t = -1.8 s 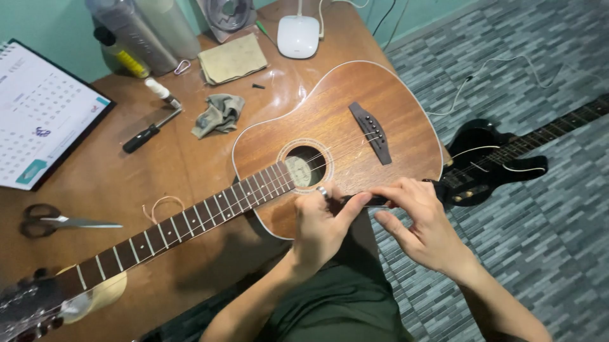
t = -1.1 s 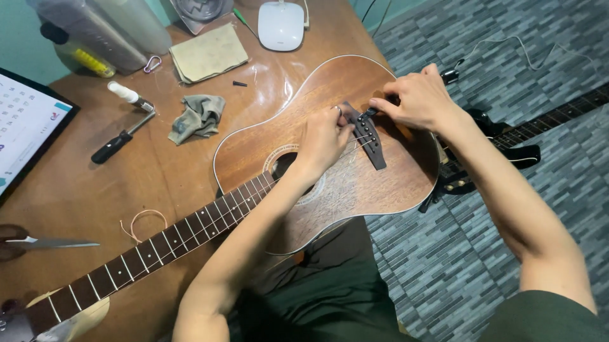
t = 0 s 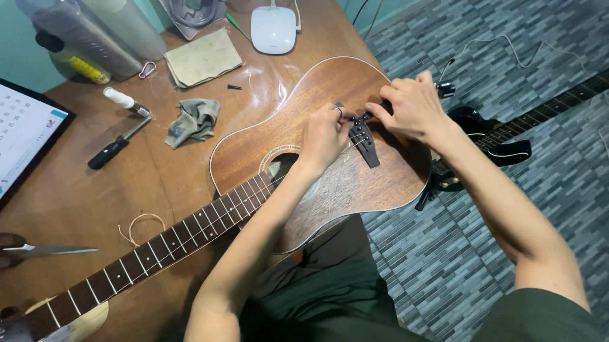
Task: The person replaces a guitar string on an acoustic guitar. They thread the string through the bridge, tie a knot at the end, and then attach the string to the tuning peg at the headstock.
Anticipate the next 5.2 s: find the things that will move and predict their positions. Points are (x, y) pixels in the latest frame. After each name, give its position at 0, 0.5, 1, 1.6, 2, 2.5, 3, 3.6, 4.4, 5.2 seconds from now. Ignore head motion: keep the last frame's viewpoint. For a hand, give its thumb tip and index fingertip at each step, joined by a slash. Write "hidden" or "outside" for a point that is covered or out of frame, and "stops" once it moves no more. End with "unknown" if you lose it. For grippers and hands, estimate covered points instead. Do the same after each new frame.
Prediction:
black string winder and pin puller tool: (400, 104) (398, 117) (401, 110) (401, 111) (402, 116) (399, 112) (402, 124) (403, 128) (403, 122) (406, 128)
left hand: (350, 126)/(355, 117) (353, 125)/(354, 117) (357, 131)/(352, 117) (362, 134)/(352, 118) (362, 136)/(352, 123) (362, 134)/(354, 122) (360, 138)/(352, 118) (364, 143)/(351, 117) stops
right hand: (369, 107)/(386, 102) (365, 109)/(385, 123) (369, 111)/(387, 108) (373, 114)/(397, 117) (374, 116)/(398, 120) (370, 114)/(394, 116) (373, 120)/(395, 136) (379, 125)/(401, 125) (381, 116)/(394, 122) (380, 129)/(408, 135)

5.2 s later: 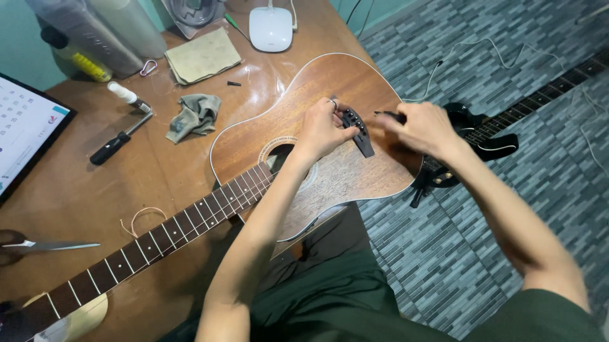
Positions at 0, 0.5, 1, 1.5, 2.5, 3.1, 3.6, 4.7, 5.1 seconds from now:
black string winder and pin puller tool: (400, 118) (349, 90) (115, 141) (141, 158) stops
small bunch of black bridge pins: hidden hidden hidden (348, 119) (357, 124) (391, 110) (387, 108) (353, 121) (340, 79)
left hand: (356, 133)/(347, 110) (344, 119)/(330, 91) (105, 150)/(105, 148) (115, 175)/(120, 198) (347, 154)/(343, 132) (347, 156)/(342, 135) (351, 157)/(343, 136) (344, 158)/(338, 140) (343, 152)/(337, 138)
right hand: (375, 119)/(402, 126) (358, 96)/(351, 92) (237, 85)/(237, 77) (356, 130)/(357, 129) (354, 125)/(357, 122) (401, 104)/(389, 106) (387, 99)/(383, 98) (352, 121)/(361, 121) (335, 77)/(341, 74)

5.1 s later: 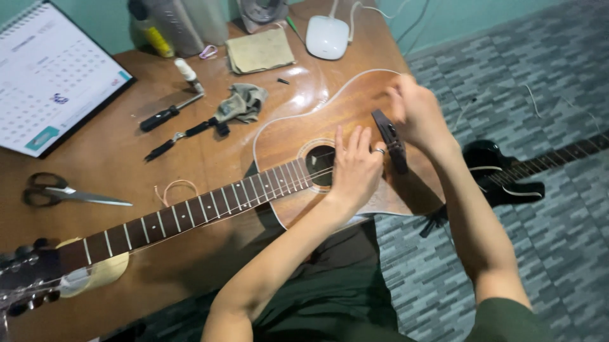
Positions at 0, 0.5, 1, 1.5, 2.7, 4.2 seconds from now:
small bunch of black bridge pins: (395, 93) (272, 83) (278, 88) stops
black bridge pin: hidden hidden (394, 128) (401, 120) (290, 75) (296, 82)
left hand: (379, 163)/(378, 149) (370, 161)/(376, 153) (378, 163)/(372, 149) (374, 167)/(372, 150) (374, 157)/(373, 153) (352, 221)/(346, 210)
right hand: (388, 91)/(394, 89) (279, 86)/(282, 86) (396, 123)/(395, 121) (408, 115)/(405, 113) (288, 90)/(283, 78) (413, 155)/(410, 147)

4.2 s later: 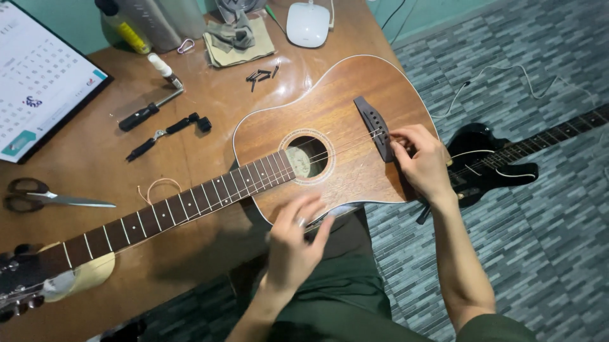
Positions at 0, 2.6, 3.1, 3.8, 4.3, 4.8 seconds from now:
short piece of guitar string: (388, 137) hidden hidden (353, 340) outside outside
left hand: (330, 215)/(322, 204) (128, 125)/(140, 134) outside outside outside outside

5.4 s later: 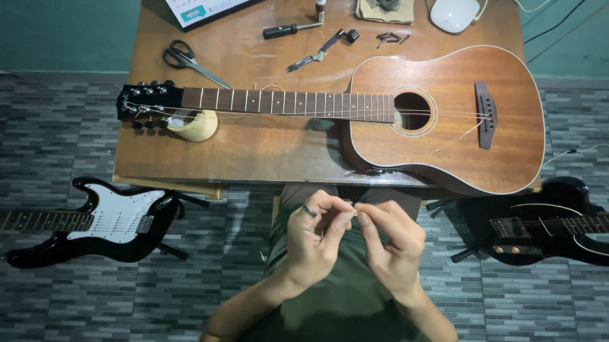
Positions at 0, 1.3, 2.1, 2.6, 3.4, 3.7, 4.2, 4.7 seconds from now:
short piece of guitar string: (355, 211) (293, 219) (324, 204) (319, 207) (320, 211) (318, 208) (318, 204) (328, 224)
left hand: (348, 213)/(348, 211) (291, 202)/(294, 202) (318, 200)/(318, 201) (308, 207)/(313, 207) (310, 228)/(312, 221) (308, 222)/(312, 216) (312, 207)/(310, 207) (318, 232)/(322, 230)
right hand: (363, 215)/(358, 207) (303, 233)/(294, 225) (326, 208)/(326, 208) (325, 207)/(322, 205) (317, 225)/(323, 204) (327, 215)/(328, 216) (316, 210)/(320, 208) (324, 229)/(328, 230)

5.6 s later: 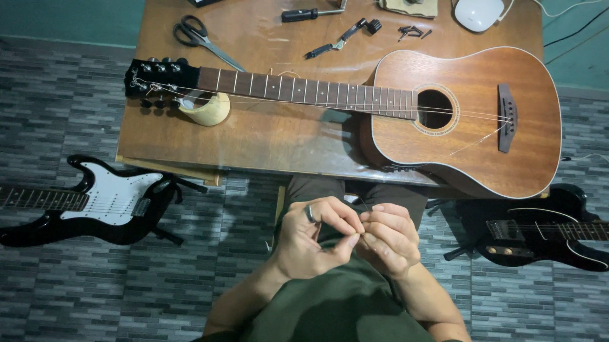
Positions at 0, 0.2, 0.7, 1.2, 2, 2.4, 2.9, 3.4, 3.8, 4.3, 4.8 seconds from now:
short piece of guitar string: (363, 233) (363, 237) (375, 244) (373, 248) (368, 253) (367, 253) (368, 249) (367, 232) (368, 211) (367, 203) (375, 204)
left hand: (362, 237)/(353, 235) (363, 239)/(356, 236) (363, 252)/(358, 226) (369, 250)/(369, 244) (367, 260)/(365, 248) (362, 253)/(364, 252) (362, 251)/(363, 245) (361, 232)/(360, 230) (362, 225)/(358, 205) (358, 205)/(360, 202) (374, 212)/(374, 206)
right hand: (355, 235)/(360, 237) (357, 239)/(361, 243) (386, 248)/(380, 248) (365, 250)/(377, 250) (370, 256)/(374, 254) (375, 254)/(370, 259) (377, 253)/(373, 253) (371, 241)/(368, 231) (376, 219)/(373, 215) (369, 210)/(369, 202) (384, 203)/(380, 198)

